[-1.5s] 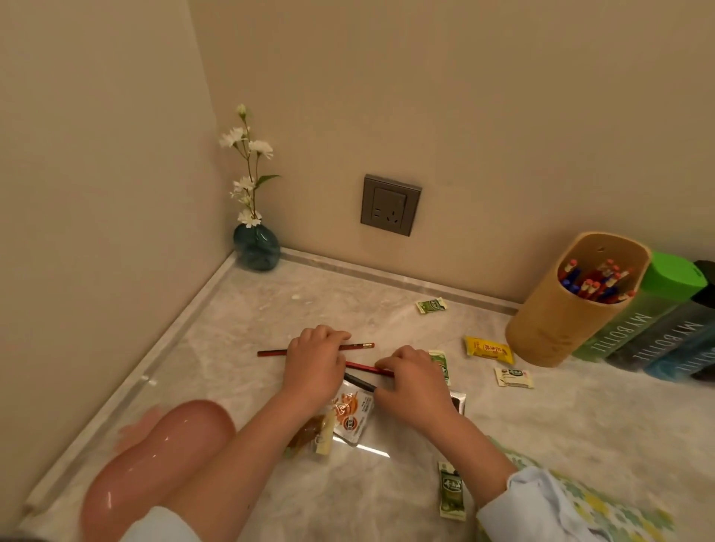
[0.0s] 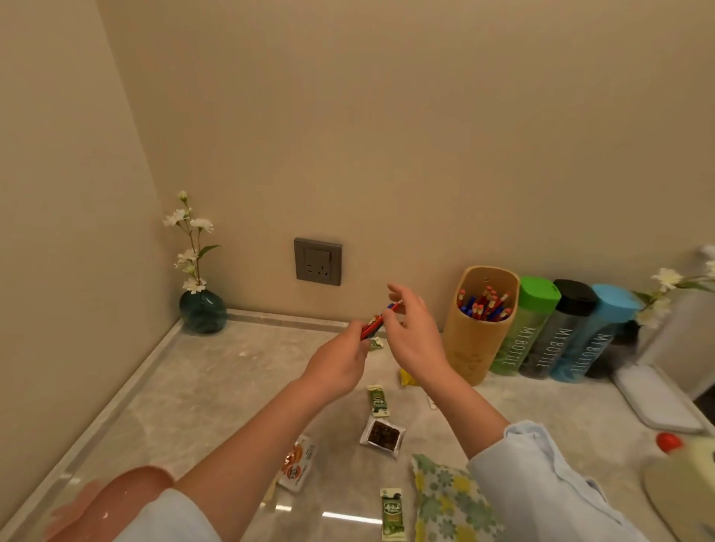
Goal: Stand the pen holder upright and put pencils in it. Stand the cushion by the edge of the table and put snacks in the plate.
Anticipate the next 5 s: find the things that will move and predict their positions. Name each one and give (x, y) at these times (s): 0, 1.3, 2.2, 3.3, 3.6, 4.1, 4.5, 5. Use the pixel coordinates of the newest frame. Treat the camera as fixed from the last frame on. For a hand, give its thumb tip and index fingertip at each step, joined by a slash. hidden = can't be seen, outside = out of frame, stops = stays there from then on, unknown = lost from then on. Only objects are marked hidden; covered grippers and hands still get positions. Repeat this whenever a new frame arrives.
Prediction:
bunch of pencils and pens: (377, 323) (517, 247) (503, 306) hidden hidden hidden hidden hidden
floral cushion: (452, 505) (452, 505) (452, 505) (452, 505) outside outside (445, 441) (383, 343)
left hand: (370, 337)/(371, 333) (529, 241)/(533, 250) (498, 295)/(493, 276) (502, 504)/(492, 473) (499, 513)/(483, 482) (481, 488)/(453, 448) (394, 363)/(327, 353) (314, 297)/(290, 290)
right hand: (385, 308)/(384, 282) (530, 217)/(530, 210) (532, 310)/(527, 288) (530, 500)/(567, 467) (533, 525)/(566, 512) (519, 496)/(551, 474) (464, 372)/(498, 343) (400, 316)/(417, 288)

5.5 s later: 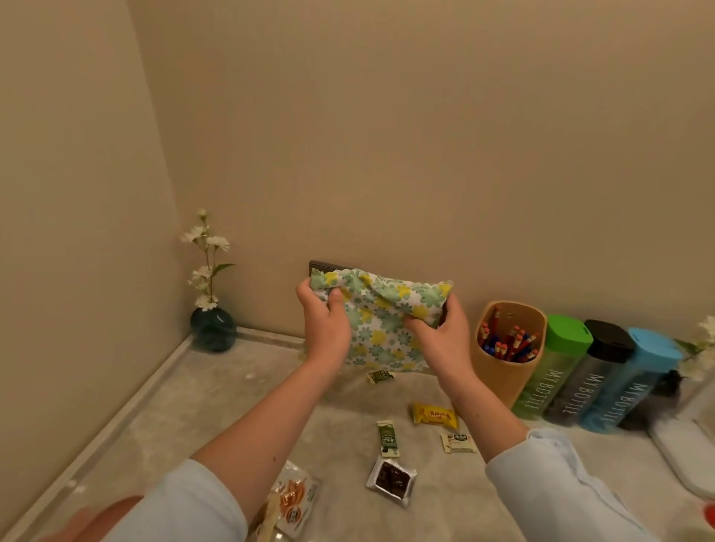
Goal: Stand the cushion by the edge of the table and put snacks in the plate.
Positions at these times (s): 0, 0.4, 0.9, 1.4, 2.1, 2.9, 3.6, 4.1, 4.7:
floral cushion: (380, 321) (362, 329) (372, 332) (403, 335) (410, 339) stops
silver packet with dark snack: (392, 481) (392, 481) (392, 481) (392, 481) (392, 481) (400, 494) (405, 517) (303, 514) hidden
yellow candy packet: (433, 416) (433, 416) (433, 416) (433, 416) (433, 416) (427, 463) (435, 477) (327, 467) hidden
white candy packet: (458, 443) (458, 443) (458, 443) (458, 443) (458, 443) hidden hidden (330, 509) outside
green candy packet: (381, 377) (381, 377) (389, 388) (405, 408) stops
green candy packet: (388, 438) (388, 438) (388, 438) (388, 438) (388, 438) (402, 471) (409, 478) (285, 469) outside
left hand: (332, 287)/(312, 275) (313, 299)/(300, 294) (327, 300)/(316, 294) (360, 304)/(349, 297) (388, 353)/(376, 338) (407, 472)/(408, 452) (400, 490)/(397, 477) (288, 470)/(284, 475) outside/(85, 518)
right hand: (407, 316)/(422, 287) (395, 374)/(392, 367) (378, 414)/(384, 384) (428, 374)/(424, 376) (420, 381)/(427, 371) (430, 468)/(425, 449) (426, 475)/(423, 495) (318, 459)/(311, 481) (110, 526)/(115, 521)

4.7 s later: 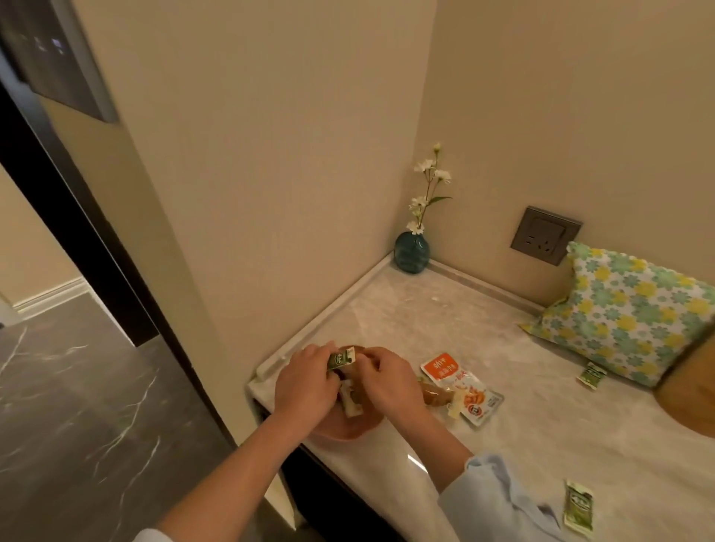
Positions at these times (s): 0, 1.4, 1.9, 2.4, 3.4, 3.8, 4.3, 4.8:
pink apple-shaped plate: (344, 402) (344, 402) (347, 395) (405, 387) (516, 398) stops
orange and white snack packet: (461, 388) (435, 355) (361, 388) (406, 386) (535, 402) stops
brown snack in clear wrapper: (436, 396) (409, 354) (336, 371) (381, 359) (503, 378) stops
green candy packet: (342, 358) (340, 386) hidden hidden hidden hidden hidden hidden
green candy packet: (579, 508) (579, 508) (579, 508) (579, 508) (579, 508) (566, 502) (547, 413) hidden
left hand: (331, 367)/(339, 343) (420, 362)/(396, 324) (332, 374)/(313, 352) (383, 365)/(375, 339) (579, 460)/(585, 436) (609, 523)/(595, 489) (567, 421)/(570, 407) (577, 390)/(582, 379)
right hand: (360, 352)/(356, 353) (439, 328)/(431, 320) (368, 367)/(375, 336) (411, 373)/(429, 347) (588, 433)/(592, 415) (599, 471)/(583, 442) (607, 425)/(596, 399) (600, 399)/(582, 364)

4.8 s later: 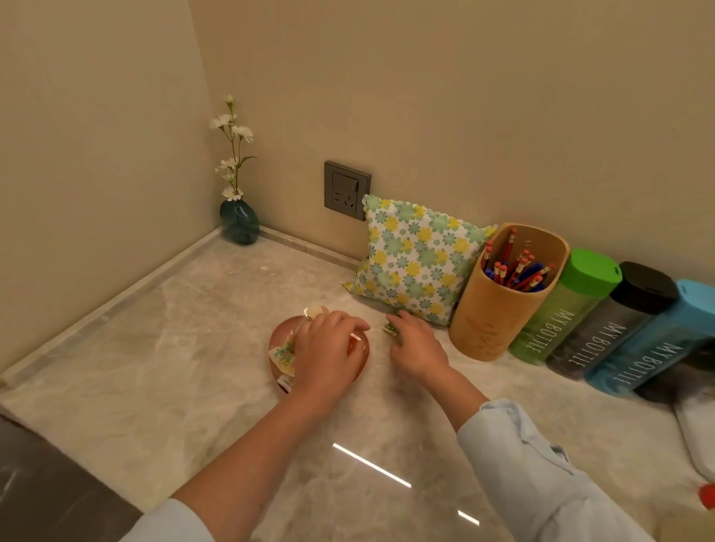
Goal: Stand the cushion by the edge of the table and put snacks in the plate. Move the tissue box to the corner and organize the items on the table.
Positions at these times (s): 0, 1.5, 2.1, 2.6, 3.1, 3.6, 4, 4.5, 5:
cream "I'M HERE" tissue box: (693, 525) (693, 525) outside outside (598, 497) (370, 312) (311, 251) (304, 254) (294, 250)
green candy packet: (392, 329) (331, 351) stops
left hand: (359, 340)/(365, 328) (434, 391)/(459, 375) outside outside (578, 447)/(573, 388) (313, 283)/(308, 245) (255, 245)/(249, 207) (259, 255)/(251, 225) (257, 259)/(242, 223)
right hand: (397, 344)/(389, 314) (486, 428)/(478, 387) outside outside (609, 518)/(616, 460) (344, 317)/(359, 268) (283, 253)/(291, 219) (285, 257)/(285, 227) (281, 255)/(282, 223)

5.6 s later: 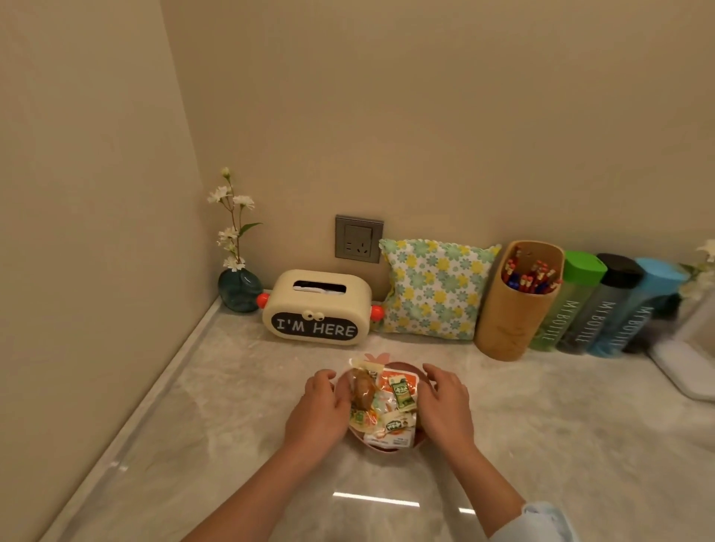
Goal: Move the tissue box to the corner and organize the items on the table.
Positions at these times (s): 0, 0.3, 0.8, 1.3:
pink apple-shaped plate: (385, 406) (401, 407) (450, 390) (445, 382)
orange and white snack packet: (394, 407) (408, 406) (459, 391) (455, 383)
brown snack in clear wrapper: (362, 392) (376, 390) (430, 373) (428, 365)
yellow candy packet: (431, 413) (435, 415) (483, 404) (478, 393)
green candy packet: (401, 391) (417, 392) (469, 379) (465, 371)
green candy packet: (395, 424) (410, 423) (459, 406) (454, 397)
left hand: (347, 376)/(332, 370) (361, 382)/(357, 369) (411, 359)/(406, 347) (413, 358)/(396, 341)
right hand: (424, 379)/(424, 362) (444, 387)/(438, 373) (490, 377)/(476, 367) (485, 374)/(472, 365)

